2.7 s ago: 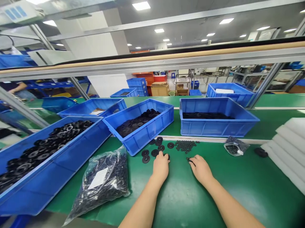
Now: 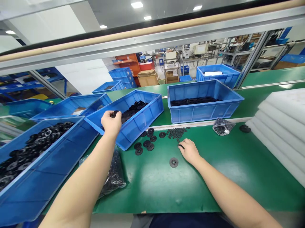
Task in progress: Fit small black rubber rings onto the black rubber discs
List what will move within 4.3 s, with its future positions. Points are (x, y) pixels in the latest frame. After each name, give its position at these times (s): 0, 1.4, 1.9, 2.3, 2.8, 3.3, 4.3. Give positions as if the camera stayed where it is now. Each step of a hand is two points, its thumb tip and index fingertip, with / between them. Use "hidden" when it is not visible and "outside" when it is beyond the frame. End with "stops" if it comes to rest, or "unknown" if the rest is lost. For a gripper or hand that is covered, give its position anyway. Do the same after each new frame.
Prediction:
black rubber disc: (174, 162) (174, 162) (174, 162) (174, 162) (174, 162) (174, 162) (170, 151)
black rubber disc: hidden hidden (149, 143) (167, 144) (172, 149) (164, 148) hidden
left hand: (119, 113)/(116, 114) (156, 142)/(146, 134) (151, 145)/(150, 141) (164, 138)/(165, 141) (174, 145)/(172, 147) (167, 148)/(165, 145) (173, 145)/(173, 148)
right hand: (180, 147)/(178, 146) (179, 147)/(177, 148) (179, 148)/(178, 147) (178, 146)/(176, 146) (176, 149)/(172, 147) (181, 146)/(179, 142) (174, 149)/(171, 149)

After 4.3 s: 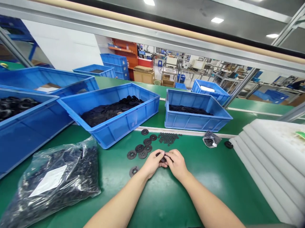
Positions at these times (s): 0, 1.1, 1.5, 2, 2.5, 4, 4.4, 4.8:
black rubber disc: hidden (144, 152) (145, 148) (164, 157) (162, 157) hidden hidden hidden
black rubber disc: hidden hidden hidden hidden hidden (151, 149) (152, 151) (161, 150)
left hand: (167, 152)/(166, 155) (147, 156)/(142, 151) (148, 147)/(147, 150) (165, 152)/(163, 154) (166, 154)/(163, 155) (152, 150)/(150, 147) (151, 153)/(149, 148) (159, 152)/(158, 148)
right hand: (167, 157)/(163, 155) (169, 158)/(166, 153) (173, 153)/(170, 152) (169, 155)/(166, 155) (166, 158)/(165, 156) (213, 142)/(215, 141) (169, 157)/(167, 155) (168, 156)/(167, 156)

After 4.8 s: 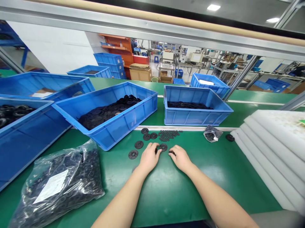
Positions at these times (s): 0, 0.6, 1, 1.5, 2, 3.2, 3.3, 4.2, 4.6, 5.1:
black rubber disc: (163, 148) (156, 150) (164, 152) (159, 150) (129, 139) hidden hidden hidden hidden hidden
black rubber disc: (139, 144) (139, 144) (139, 144) (139, 144) (139, 144) (164, 154) (163, 154) (162, 155) (162, 151) (134, 122)
left hand: (160, 150)/(159, 146) (160, 150)/(158, 148) (166, 148)/(169, 149) (163, 147)/(162, 150) (134, 136)/(132, 140) (165, 149)/(165, 153) (167, 150)/(166, 154) (165, 149)/(164, 152) (165, 149)/(162, 150) (137, 120)/(132, 120)
right hand: (170, 153)/(169, 154) (170, 146)/(169, 147) (167, 152)/(164, 152) (170, 151)/(168, 147) (172, 151)/(171, 149) (167, 152)/(165, 152) (167, 152)/(164, 153) (166, 153)/(163, 153) (168, 151)/(165, 148) (207, 135)/(210, 131)

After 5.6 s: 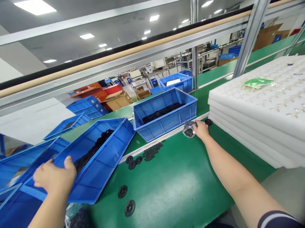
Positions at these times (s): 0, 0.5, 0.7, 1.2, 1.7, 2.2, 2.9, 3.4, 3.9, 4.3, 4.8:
small clear bag of rubber rings: (190, 129) (183, 132) (177, 135) (184, 134) (190, 132) stops
black rubber disc: (132, 165) (132, 165) (132, 165) (132, 165) (132, 165) (132, 165) (132, 165) (135, 163) (136, 166) (136, 168) (151, 172)
left hand: (76, 154)/(64, 154) (185, 158)/(173, 144) (187, 148)/(172, 137) (185, 143)/(172, 136) (180, 143)/(172, 134) (182, 144)/(175, 136) (140, 183)/(125, 178) (139, 165)/(131, 160) (139, 168)/(141, 161) (136, 170)/(138, 164) (150, 173)/(153, 170)
right hand: (193, 125)/(195, 121) (188, 127)/(186, 127) (183, 130)/(181, 130) (187, 127)/(185, 128) (179, 138)/(177, 136) (178, 136)/(180, 137) (167, 148)/(171, 144) (170, 144)/(172, 143) (175, 147)/(174, 145) stops

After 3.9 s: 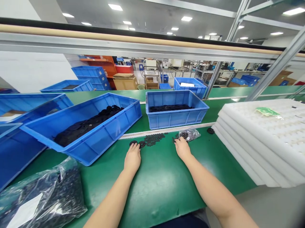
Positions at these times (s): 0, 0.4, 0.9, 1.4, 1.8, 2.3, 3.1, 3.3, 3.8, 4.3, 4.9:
black rubber disc: (136, 146) (137, 148) (150, 155) (149, 152) (148, 151) (148, 151) (140, 146) (130, 147) (136, 151) (135, 152) (147, 155)
left hand: (138, 149)/(140, 144) (138, 149)/(140, 145) (150, 155)/(153, 155) (150, 148)/(150, 150) (147, 147)/(148, 148) (149, 148)/(149, 149) (140, 145)/(139, 147) (132, 143)/(130, 146) (138, 150)/(133, 148) (137, 154)/(133, 151) (147, 148)/(150, 153)
right hand: (176, 142)/(175, 140) (176, 142)/(174, 140) (176, 142)/(175, 140) (165, 137)/(165, 136) (153, 147)/(151, 147) (150, 150)/(148, 151) (175, 140)/(178, 140) (180, 144)/(180, 144) (163, 142)/(162, 137) (161, 145)/(158, 141) (149, 153)/(145, 149)

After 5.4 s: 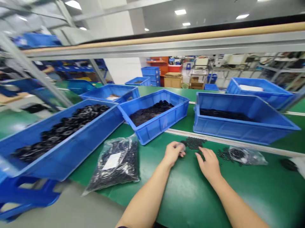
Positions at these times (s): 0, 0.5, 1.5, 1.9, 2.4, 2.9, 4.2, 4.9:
black rubber disc: hidden hidden (187, 154) (190, 161) (180, 149) hidden hidden hidden
black rubber disc: (184, 143) (184, 143) (184, 143) (184, 143) (184, 143) (184, 144) (189, 159) (175, 145)
left hand: (185, 144)/(183, 147) (180, 149)/(177, 145) (189, 148)/(189, 153) (193, 152)/(193, 161) (180, 143)/(180, 146) (183, 144)/(181, 140) (194, 155)/(192, 159) (181, 143)/(179, 142)
right hand: (198, 154)/(197, 148) (200, 155)/(199, 153) (195, 157)/(195, 155) (194, 159)/(193, 157) (198, 153)/(199, 148) (204, 154)/(199, 149) (194, 158)/(191, 158) (192, 157)/(190, 156)

